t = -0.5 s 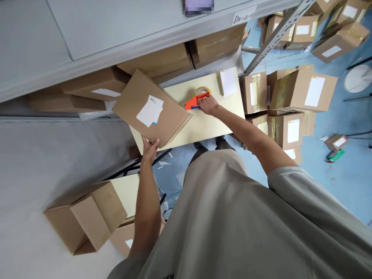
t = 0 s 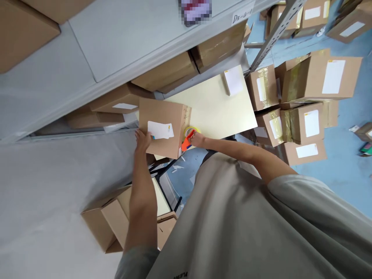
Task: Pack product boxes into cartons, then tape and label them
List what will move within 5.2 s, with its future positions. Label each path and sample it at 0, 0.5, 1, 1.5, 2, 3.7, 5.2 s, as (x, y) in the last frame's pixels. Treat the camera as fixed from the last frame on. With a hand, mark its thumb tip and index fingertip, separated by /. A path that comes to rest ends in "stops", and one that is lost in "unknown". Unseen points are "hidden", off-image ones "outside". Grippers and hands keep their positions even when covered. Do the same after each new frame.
brown cardboard carton: (163, 129) (160, 125) (165, 114) (171, 120) (172, 119) (162, 127) (155, 135)
orange and blue tape dispenser: (188, 139) (189, 142) (209, 112) (199, 132) (228, 98) (209, 113) (114, 23)
left hand: (154, 130)/(141, 127) (185, 109)/(164, 104) (200, 122)/(185, 106) (193, 144)/(188, 126) (190, 147)/(187, 128) (188, 135)/(178, 136) (173, 138)/(171, 126)
right hand: (193, 143)/(190, 143) (194, 143)/(190, 145) (213, 117)/(213, 112) (205, 134)/(203, 133) (227, 107)/(228, 100) (205, 121)/(205, 119) (190, 136)/(186, 131)

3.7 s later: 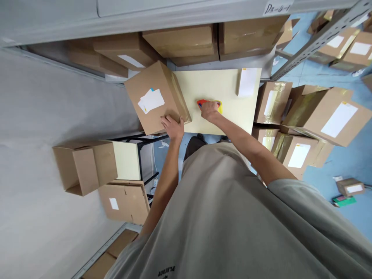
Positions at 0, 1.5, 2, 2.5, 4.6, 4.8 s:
brown cardboard carton: (157, 99) (149, 104) (149, 104) (158, 106) (192, 99) (192, 99)
orange and blue tape dispenser: (209, 106) outside stops
left hand: (180, 118)/(170, 116) (163, 115)/(165, 102) (160, 93)/(163, 88) (132, 55)/(136, 58) (161, 111)/(160, 101) (173, 98)/(174, 89)
right hand: (201, 112)/(203, 110) (178, 119)/(177, 113) unknown

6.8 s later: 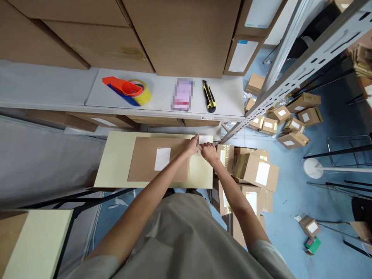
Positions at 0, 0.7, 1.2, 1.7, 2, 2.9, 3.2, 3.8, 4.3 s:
white shipping label with yellow corner: (205, 142) (206, 150) (194, 159) (145, 154) (129, 154) (110, 154) (108, 154) (105, 166) (111, 170)
right hand: (203, 150)/(200, 146) (205, 170)/(203, 172) (186, 158)/(191, 156) (118, 152)/(132, 143) (91, 155)/(111, 146) (63, 154)/(86, 145) (62, 154)/(85, 144) (102, 156)/(100, 156) (84, 174)/(86, 175)

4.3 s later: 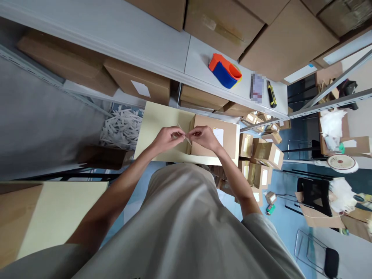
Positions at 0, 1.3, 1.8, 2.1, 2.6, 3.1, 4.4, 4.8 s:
white shipping label with yellow corner: (188, 138) (206, 145) (210, 142) (215, 142) (224, 147) (214, 147) (215, 137) (215, 137)
left hand: (185, 137)/(185, 138) (140, 116)/(133, 121) (213, 144)/(206, 147) (216, 145)/(209, 148) (226, 150)/(217, 152) (215, 149)/(208, 149) (211, 139)/(210, 140) (210, 139)/(209, 141)
right hand: (187, 136)/(186, 138) (212, 145)/(211, 147) (213, 153)/(209, 156) (213, 158)/(211, 158) (228, 143)/(226, 146) (221, 152)/(221, 154) (220, 135)/(218, 137) (219, 135)/(216, 131)

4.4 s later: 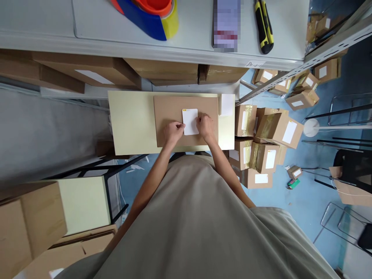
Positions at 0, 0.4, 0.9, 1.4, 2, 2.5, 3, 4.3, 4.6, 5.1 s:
brown cardboard carton: (187, 121) (187, 121) (187, 121) (187, 121) (187, 121) (187, 123) (184, 132) (219, 197) (230, 193) (239, 181)
left hand: (183, 125)/(184, 127) (182, 126)/(183, 128) (181, 125)/(182, 129) (180, 125)/(180, 130) (177, 126)/(179, 132) (159, 138)/(157, 142) (139, 136)/(142, 126) (227, 205)/(224, 203) (232, 207)/(232, 203) (225, 196)/(223, 193)
right hand: (198, 118)/(198, 120) (192, 119)/(190, 113) (184, 129)/(179, 116) (182, 123)/(178, 110) (178, 143)/(178, 129) (213, 139)/(223, 132) (222, 151)/(221, 139) (247, 220)/(248, 216) (254, 207)/(256, 205) (243, 199)/(241, 198)

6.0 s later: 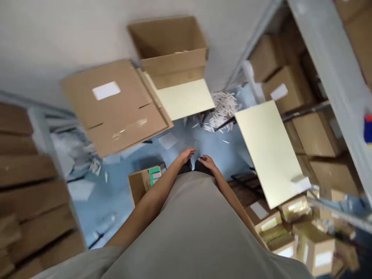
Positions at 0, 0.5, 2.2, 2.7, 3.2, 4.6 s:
green and pink product box: hidden (142, 195) (160, 192) (154, 196) (136, 199) (304, 149)
left hand: (195, 148)/(195, 148) (164, 172)/(165, 172) (156, 193)/(155, 194) (152, 196)/(150, 197) (136, 205)/(132, 204) (286, 153)/(278, 149)
right hand: (197, 159)/(200, 155) (168, 158)/(170, 153) unknown

